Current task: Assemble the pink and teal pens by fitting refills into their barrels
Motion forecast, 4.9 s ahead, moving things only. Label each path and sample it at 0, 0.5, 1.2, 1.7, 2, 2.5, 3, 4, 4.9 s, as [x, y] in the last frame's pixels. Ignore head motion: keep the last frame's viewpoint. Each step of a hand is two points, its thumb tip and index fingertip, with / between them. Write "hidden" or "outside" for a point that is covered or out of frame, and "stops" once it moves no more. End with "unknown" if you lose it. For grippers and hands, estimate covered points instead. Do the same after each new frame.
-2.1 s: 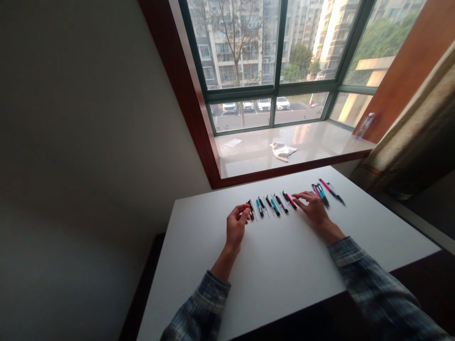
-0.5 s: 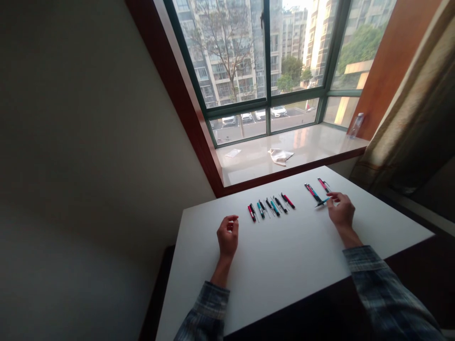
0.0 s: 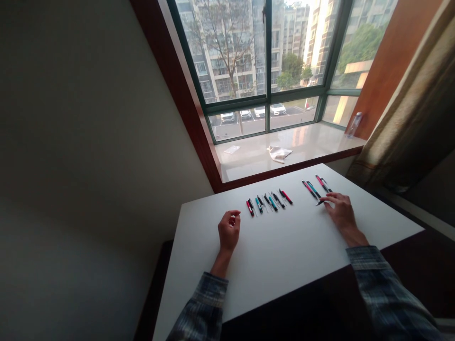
teal pen barrel: [323, 200] [291, 210] [253, 213] [252, 216] [251, 220] [250, 227] [251, 225] [255, 220] [255, 216]
left hand: [240, 216]/[241, 214] [258, 221]/[254, 209] [253, 218]/[253, 214] [250, 219]/[253, 221] [250, 220]/[254, 225] [251, 222]/[252, 232] [254, 224]/[251, 235] [257, 223]/[259, 225] [254, 220]/[257, 226]
right hand: [325, 203]/[320, 200] [291, 211]/[294, 208] [257, 207]/[265, 217] [258, 209]/[259, 213] [257, 212]/[257, 210] [260, 213]/[260, 208] [262, 210]/[261, 204] [257, 212]/[269, 221] [257, 213]/[255, 199]

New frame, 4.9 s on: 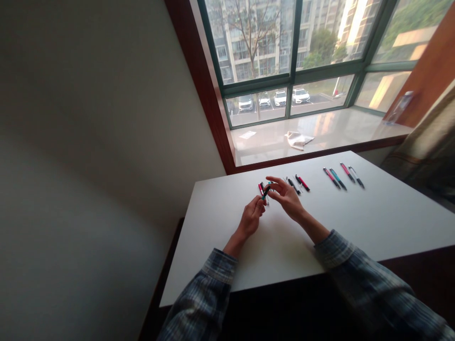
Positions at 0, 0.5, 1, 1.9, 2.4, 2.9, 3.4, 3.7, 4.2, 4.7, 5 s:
teal pen barrel: [264, 196] [264, 197] [264, 198] [262, 200] [254, 199] [250, 198] [251, 198] [252, 199] [259, 200] [260, 199] [250, 198]
black pen grip: hidden hidden hidden [263, 185] [278, 181] [282, 215] [271, 209] stops
thin pen refill: hidden hidden hidden hidden [252, 185] [247, 183] [249, 182] [249, 183] [262, 189] [274, 186] [272, 205]
left hand: [263, 200]/[266, 207] [263, 200]/[266, 207] [264, 200]/[266, 207] [261, 198]/[272, 200] [253, 195]/[262, 194] [249, 193]/[257, 192] [250, 193]/[257, 193] [251, 193]/[258, 193] [261, 199]/[266, 202] [263, 200]/[265, 204] [262, 199]/[263, 198]
right hand: [267, 192]/[266, 178] [268, 191]/[268, 178] [269, 191]/[269, 178] [264, 185]/[261, 172] [276, 177]/[274, 170] [284, 221]/[276, 214] [272, 216]/[269, 188] [274, 218]/[268, 195] [262, 198]/[262, 193] [273, 186]/[273, 186] [271, 199]/[271, 198]

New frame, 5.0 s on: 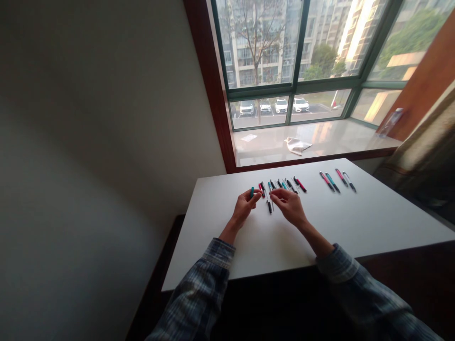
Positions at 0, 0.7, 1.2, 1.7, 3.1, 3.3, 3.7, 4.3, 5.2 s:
teal pen barrel: [252, 193] [260, 203] [259, 203] [258, 193] [273, 194] [275, 198] [263, 213] stops
thin pen refill: [272, 200] [277, 206] stops
left hand: [263, 194]/[263, 194] [265, 204]/[261, 207] [265, 204]/[262, 206] [263, 192]/[269, 195] [267, 196]/[267, 193] [264, 194]/[265, 192] [258, 191]/[259, 191] [255, 191]/[252, 194] [258, 192]/[255, 196]
right hand: [272, 194]/[271, 194] [281, 214]/[279, 212] [278, 209]/[276, 209] [273, 207]/[272, 205] [283, 192]/[283, 193] [283, 201]/[286, 204] [268, 223]/[266, 219] [267, 225]/[263, 226] [268, 223]/[263, 223]

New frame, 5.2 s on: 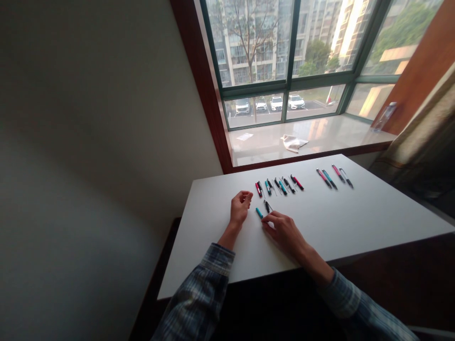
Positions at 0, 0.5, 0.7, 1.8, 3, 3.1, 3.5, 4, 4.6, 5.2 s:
white pen barrel: [346, 177] [346, 177] [346, 177] [346, 177] [346, 177] [346, 177] [346, 177] [307, 183] [259, 191] [256, 194]
left hand: [254, 192]/[252, 196] [261, 196]/[258, 199] [261, 197]/[259, 200] [267, 199]/[268, 199] [255, 192]/[259, 193] [256, 192]/[259, 193] [254, 193]/[258, 193] [251, 191]/[255, 192] [257, 196]/[256, 191] [257, 196]/[259, 195]
right hand: [265, 223]/[261, 224] [267, 222]/[263, 221] [274, 217]/[270, 215] [271, 203]/[271, 201] [286, 198]/[284, 196] [304, 184]/[302, 182] [351, 184]/[356, 182] unknown

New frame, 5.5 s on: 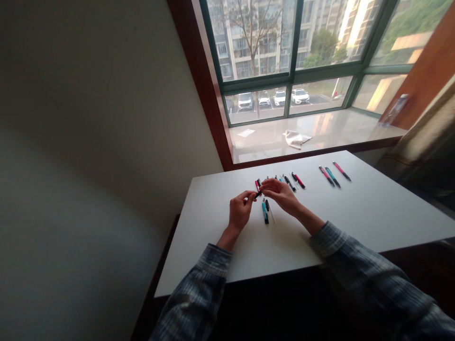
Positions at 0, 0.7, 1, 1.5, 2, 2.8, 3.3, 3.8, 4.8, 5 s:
left hand: [257, 193]/[259, 195] [249, 190]/[253, 192] [254, 193]/[256, 186] [265, 199]/[264, 207] [255, 190]/[259, 198] [256, 191]/[260, 199] [256, 191]/[259, 199] [257, 192]/[260, 199] [258, 192]/[264, 198] [259, 192]/[265, 196]
right hand: [263, 192]/[263, 185] [274, 197]/[273, 193] [274, 197]/[273, 195] [264, 189]/[279, 198] [256, 185]/[254, 172] [259, 185]/[256, 173] [260, 184]/[258, 173] [260, 186]/[258, 172] [261, 185]/[259, 171] [261, 183]/[261, 169]

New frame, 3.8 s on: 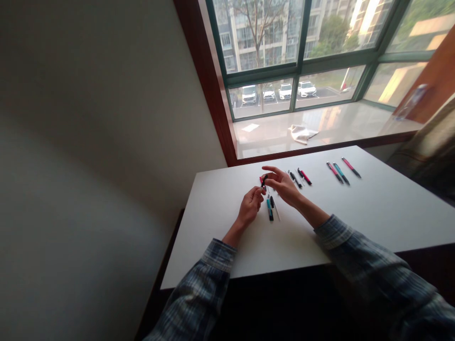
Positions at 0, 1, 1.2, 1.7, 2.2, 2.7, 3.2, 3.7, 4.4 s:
black pen grip: hidden hidden [265, 179] [263, 162] [291, 198] [288, 200] [281, 197] stops
thin pen refill: hidden hidden hidden [260, 178] [257, 176] [259, 177] [260, 177] [270, 189] [273, 199]
left hand: [262, 187]/[265, 195] [263, 188]/[268, 194] [263, 188]/[270, 192] [261, 188]/[269, 190] [257, 186]/[265, 189] [259, 186]/[265, 191] [261, 187]/[267, 191] [269, 194]/[271, 200] [272, 197]/[273, 198]
right hand: [265, 181]/[262, 168] [266, 181]/[264, 166] [266, 179]/[266, 164] [265, 163]/[266, 145] [290, 199]/[285, 196] [294, 205]/[282, 188] [287, 202]/[279, 180] [268, 192]/[267, 191] [272, 204]/[269, 204]

